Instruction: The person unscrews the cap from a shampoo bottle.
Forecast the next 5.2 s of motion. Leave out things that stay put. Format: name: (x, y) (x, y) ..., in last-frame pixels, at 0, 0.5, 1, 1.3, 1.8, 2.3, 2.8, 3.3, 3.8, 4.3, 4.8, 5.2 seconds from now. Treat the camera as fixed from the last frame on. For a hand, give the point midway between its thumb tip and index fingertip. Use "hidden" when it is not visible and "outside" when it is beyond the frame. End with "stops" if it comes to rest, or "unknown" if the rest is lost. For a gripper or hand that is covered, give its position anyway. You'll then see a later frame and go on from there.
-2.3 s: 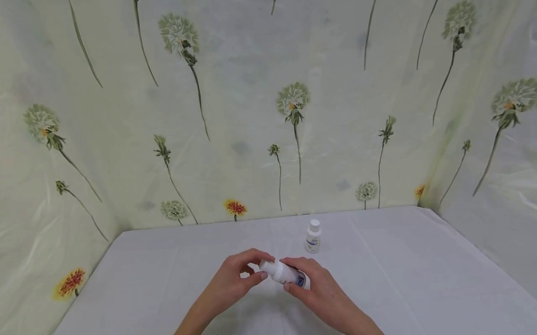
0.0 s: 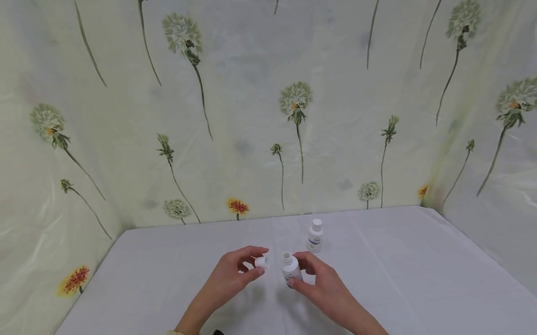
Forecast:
white bottle with blue label: (291, 270) (292, 269) (290, 270) (289, 271) (288, 266) (280, 264) (269, 257) (260, 249) (250, 246) (244, 243) (236, 244) (232, 248)
small white screw cap: (262, 262) (261, 262) (259, 262) (255, 262) (247, 261) (238, 261) (228, 258) (220, 254) (211, 252) (206, 252) (204, 254) (204, 259)
left hand: (277, 258) (275, 260) (272, 260) (269, 260) (261, 259) (252, 258) (243, 255) (234, 250) (226, 249) (221, 250) (219, 252) (217, 258)
right hand: (297, 265) (298, 262) (297, 263) (296, 264) (295, 259) (288, 258) (278, 250) (269, 243) (260, 240) (254, 238) (247, 239) (243, 243)

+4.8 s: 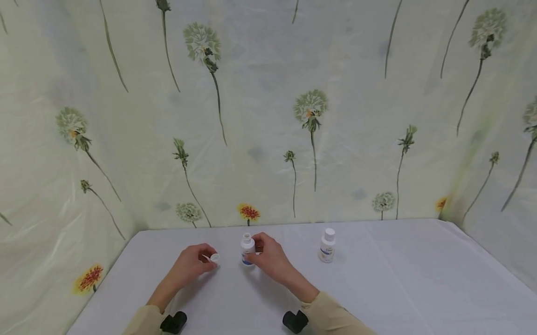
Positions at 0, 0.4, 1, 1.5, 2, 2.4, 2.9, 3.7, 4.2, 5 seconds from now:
left hand: (229, 258) (227, 263) (227, 262) (220, 261) (227, 266) (240, 272) (253, 273) (275, 271) (286, 266) (301, 259)
right hand: (258, 245) (254, 249) (252, 252) (266, 255) (278, 262) (286, 267) (294, 272) (317, 276) (332, 275) (349, 269)

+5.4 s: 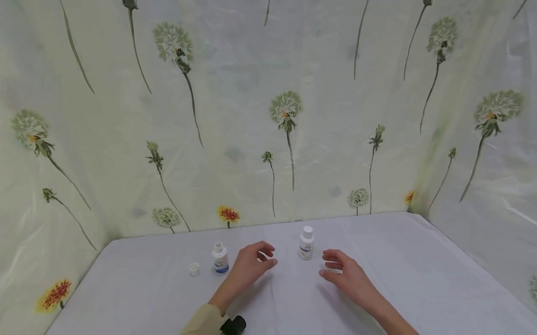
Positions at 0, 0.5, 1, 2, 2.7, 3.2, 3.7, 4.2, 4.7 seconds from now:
left hand: (286, 252) (292, 245) (298, 240) (306, 232) (315, 228) (317, 228) (316, 228) (315, 229) (309, 229)
right hand: (329, 259) (328, 253) (326, 250) (321, 244) (316, 242) (315, 244) stops

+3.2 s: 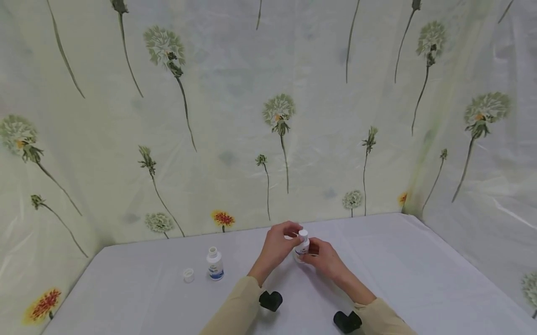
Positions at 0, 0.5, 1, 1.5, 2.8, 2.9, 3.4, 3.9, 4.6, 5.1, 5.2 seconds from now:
white bottle with printed label: (302, 249) (301, 252) (301, 253) (299, 251) (281, 258) (279, 259) (275, 267) (276, 275) (276, 286) stops
small white screw cap: (303, 234) (302, 235) (300, 235) (295, 234) (273, 242) (272, 244) (267, 252) (267, 259) (266, 269) (264, 274) (263, 274)
left hand: (312, 230) (311, 231) (310, 231) (304, 231) (285, 238) (284, 239) (279, 246) (279, 253) (279, 264) (277, 269) (277, 269)
right hand: (310, 246) (310, 247) (309, 248) (306, 248) (289, 254) (287, 255) (282, 264) (282, 271) (283, 281) stops

